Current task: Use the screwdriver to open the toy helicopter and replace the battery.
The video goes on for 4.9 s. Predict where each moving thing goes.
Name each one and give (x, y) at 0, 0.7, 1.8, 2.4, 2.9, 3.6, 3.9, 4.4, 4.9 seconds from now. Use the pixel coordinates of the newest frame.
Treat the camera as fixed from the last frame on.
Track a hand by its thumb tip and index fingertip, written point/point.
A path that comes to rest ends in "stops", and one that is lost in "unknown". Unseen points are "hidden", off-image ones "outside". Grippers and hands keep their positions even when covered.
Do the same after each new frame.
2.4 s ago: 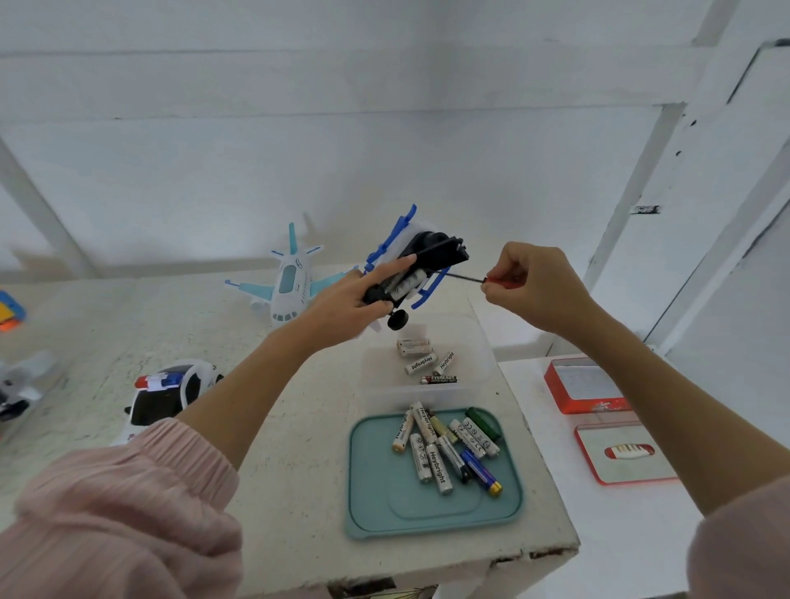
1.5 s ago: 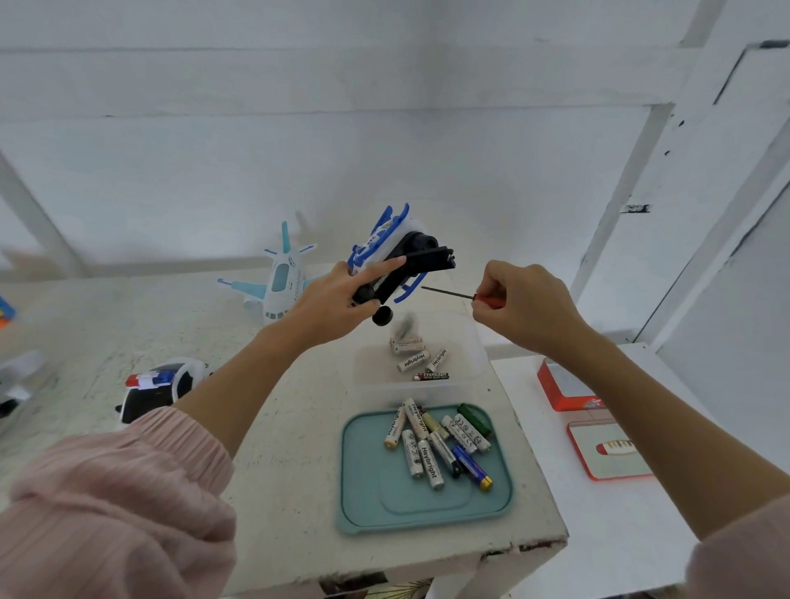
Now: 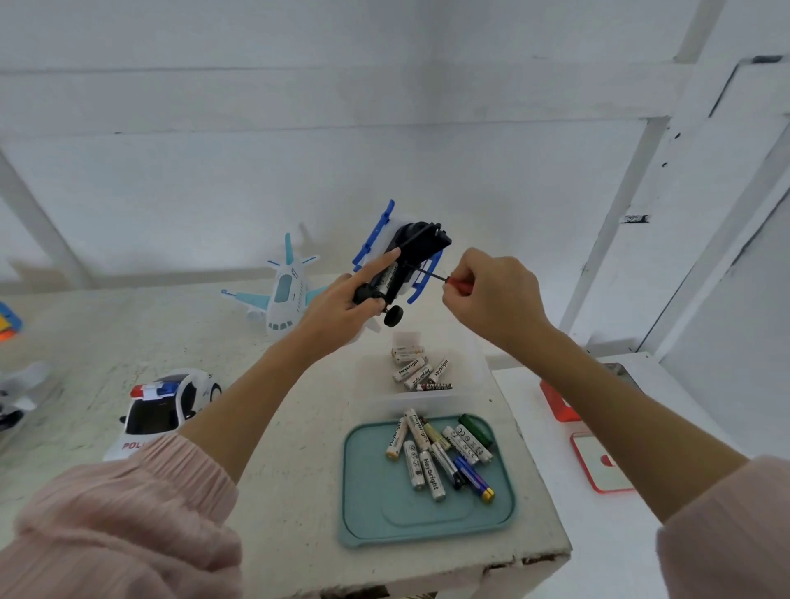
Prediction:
white toy helicopter with blue skids: (397, 262) (397, 262) (414, 272) (410, 279) (402, 265) (271, 290) (246, 324) (255, 327) (254, 329)
red-handled screwdriver: (449, 280) (448, 276) (466, 284) (478, 297) (481, 312) (310, 439) (292, 476) stops
white AA battery: hidden hidden hidden (407, 305) (439, 352) hidden hidden hidden hidden
left hand: (381, 295)/(399, 246) (375, 289)/(396, 245) (395, 302)/(421, 261) (388, 304)/(416, 268) (382, 293)/(406, 250) (271, 331)/(259, 274) (250, 366)/(231, 312) (257, 370)/(243, 315) (257, 372)/(243, 318)
right hand: (454, 279)/(460, 283) (453, 276)/(456, 278) (464, 286)/(471, 291) (479, 300)/(488, 301) (481, 316)/(487, 315) (321, 436)/(311, 429) (304, 467)/(290, 462) (348, 441)/(334, 434) (413, 496)/(391, 443)

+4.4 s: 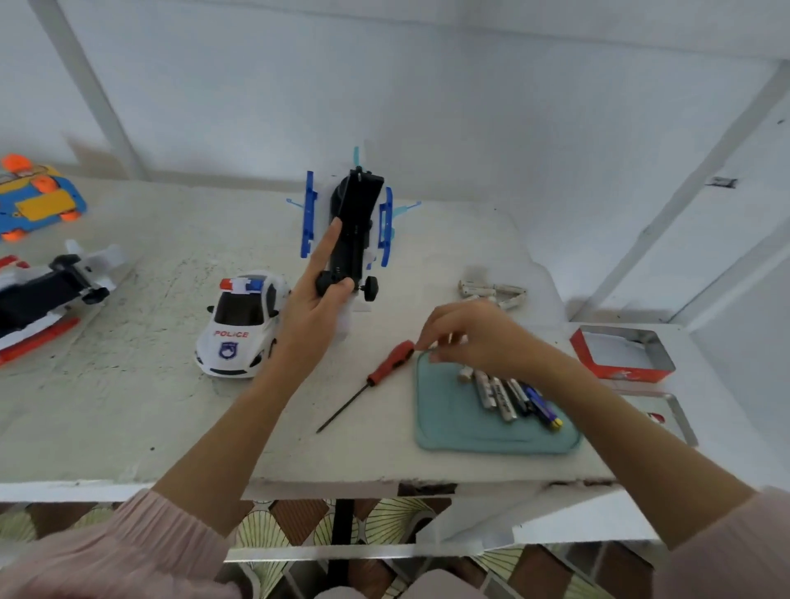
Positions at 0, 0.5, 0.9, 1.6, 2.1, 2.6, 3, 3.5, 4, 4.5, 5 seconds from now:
white AA battery: (485, 390) (484, 388) (464, 332) (350, 257) (339, 255) (336, 255) (337, 253) (339, 253) (342, 253) (344, 253) (349, 254)
right hand: (429, 358)/(417, 350) (484, 416)/(465, 367) (462, 364)/(450, 327) (348, 270)/(339, 243) (337, 260)/(332, 248) (336, 256)/(336, 261) (341, 258)/(350, 262) (338, 253)/(352, 260) (343, 255)/(356, 269) (462, 341)/(445, 333) (465, 379)/(433, 334)

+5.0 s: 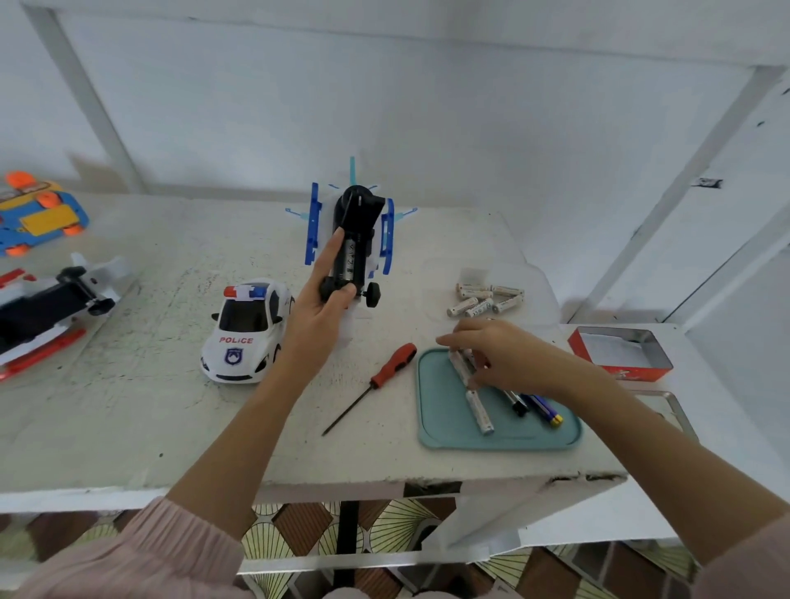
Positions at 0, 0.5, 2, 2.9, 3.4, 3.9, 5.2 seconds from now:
white toy helicopter with blue skids: (352, 243) (343, 243) stops
white AA battery: (463, 368) (447, 371) (337, 255) (346, 261) stops
white AA battery: (480, 411) (480, 411) (480, 411) (480, 411) (480, 411) (480, 411) (435, 364)
right hand: (466, 378)/(433, 336) (463, 370)/(438, 361) (351, 261)/(339, 260) (357, 263)/(337, 260) (350, 269)/(332, 258) (352, 269)/(351, 244) (433, 363)/(424, 354)

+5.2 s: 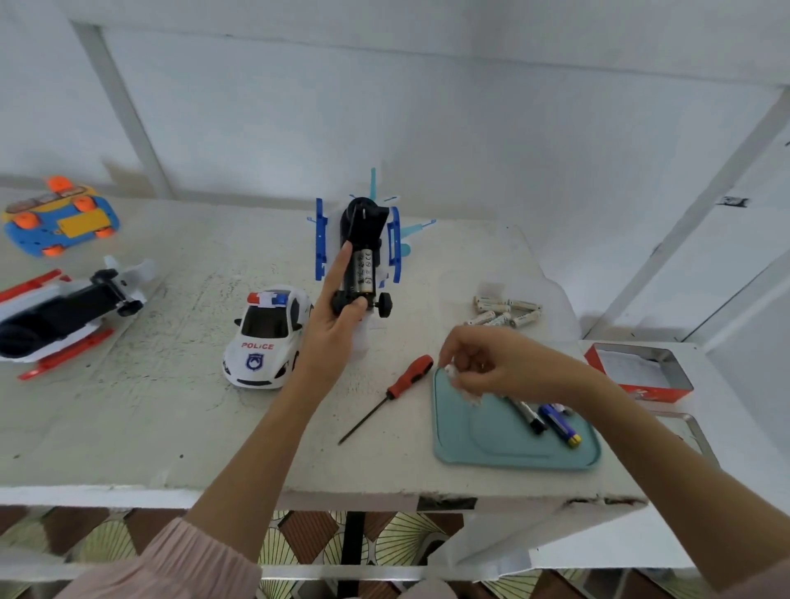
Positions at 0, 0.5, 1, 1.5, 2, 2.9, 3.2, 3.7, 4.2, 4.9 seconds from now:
white AA battery: (462, 382) (366, 258) (359, 263) (357, 266) (357, 265) hidden hidden hidden hidden hidden
left hand: (360, 300)/(353, 244) (359, 301)/(350, 243) (362, 298)/(351, 242) (360, 298)/(350, 244) (355, 297)/(348, 242) (359, 285)/(336, 237) stops
right hand: (451, 376)/(443, 368) (369, 252)/(383, 242) (355, 259)/(361, 247) (355, 268)/(353, 257) (386, 226)/(386, 217) (373, 280)/(366, 270) (377, 282)/(373, 275) (383, 281)/(376, 272) (384, 280)/(377, 268) (386, 279)/(377, 266)

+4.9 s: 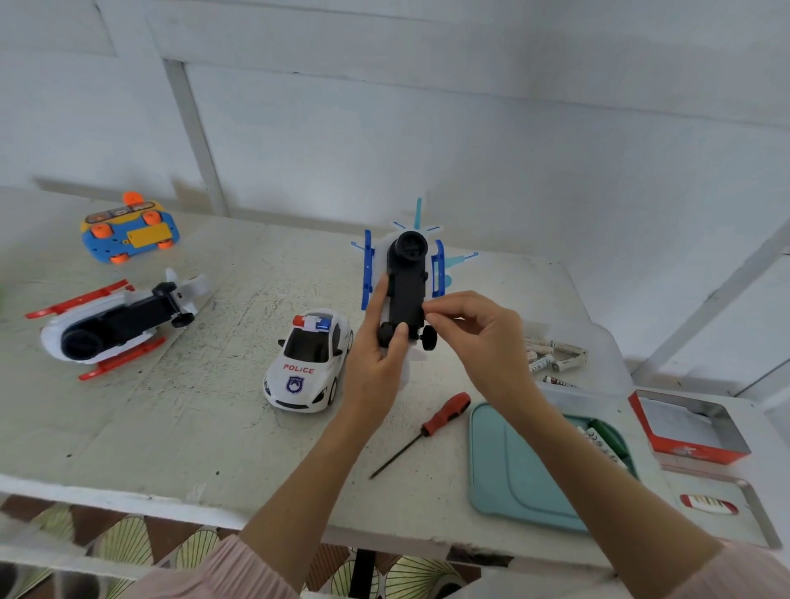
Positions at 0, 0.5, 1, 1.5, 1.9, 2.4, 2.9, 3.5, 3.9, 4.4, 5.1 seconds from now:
white toy helicopter with blue skids: (404, 285) (402, 285) (406, 285) (405, 286) (404, 286) (403, 285) (399, 285) (396, 284) (398, 286) (403, 286) (388, 285)
red-handled screwdriver: (423, 432) (423, 432) (423, 432) (423, 432) (423, 432) (423, 432) (423, 433) (480, 333) (475, 338) (459, 311) (440, 305)
left hand: (406, 320)/(389, 272) (403, 322)/(390, 269) (403, 323)/(392, 273) (403, 327)/(393, 272) (410, 324)/(388, 272) (401, 325)/(391, 272) (423, 321)/(386, 272) (424, 327)/(379, 271) (422, 330)/(380, 275) (430, 330)/(386, 274) (421, 323)/(371, 269)
right hand: (432, 315)/(425, 301) (431, 311)/(425, 299) (434, 313)/(428, 300) (435, 315)/(429, 303) (444, 330)/(434, 307) (455, 336)/(443, 318) (445, 442)/(424, 415) (491, 344)/(493, 339) (490, 349)/(490, 349) (469, 300)/(472, 305) (436, 277)/(467, 279)

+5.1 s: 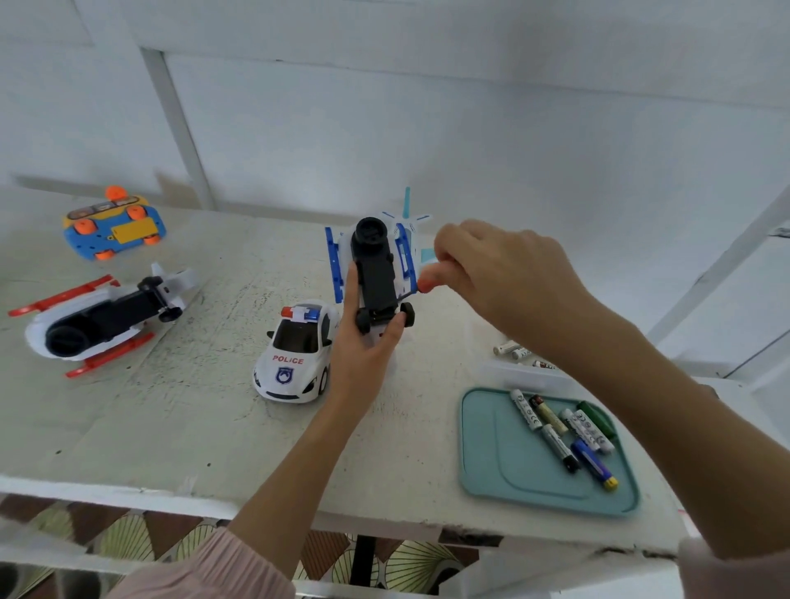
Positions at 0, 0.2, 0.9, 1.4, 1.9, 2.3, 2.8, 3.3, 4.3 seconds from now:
white toy helicopter with blue skids: (374, 273) (378, 273) (385, 273) (386, 272) (381, 272) (389, 272) (394, 275) (386, 274) (386, 271)
red-handled screwdriver: (421, 288) (410, 283) (405, 268) (409, 269) (426, 277) (423, 284) (430, 287) (468, 301) (426, 427)
left hand: (408, 310)/(358, 257) (412, 312)/(364, 258) (407, 317)/(367, 264) (408, 318)/(368, 264) (409, 314)/(365, 258) (412, 319)/(373, 263) (422, 321)/(380, 259) (407, 322)/(366, 264) (411, 316)/(367, 262)
right hand: (419, 261)/(451, 264) (416, 260)/(414, 257) (405, 237)/(402, 238) (409, 246)/(401, 249) (398, 275)/(437, 262) (409, 249)/(458, 256) (404, 234)/(479, 258) (468, 297)/(476, 298) (425, 400)/(418, 389)

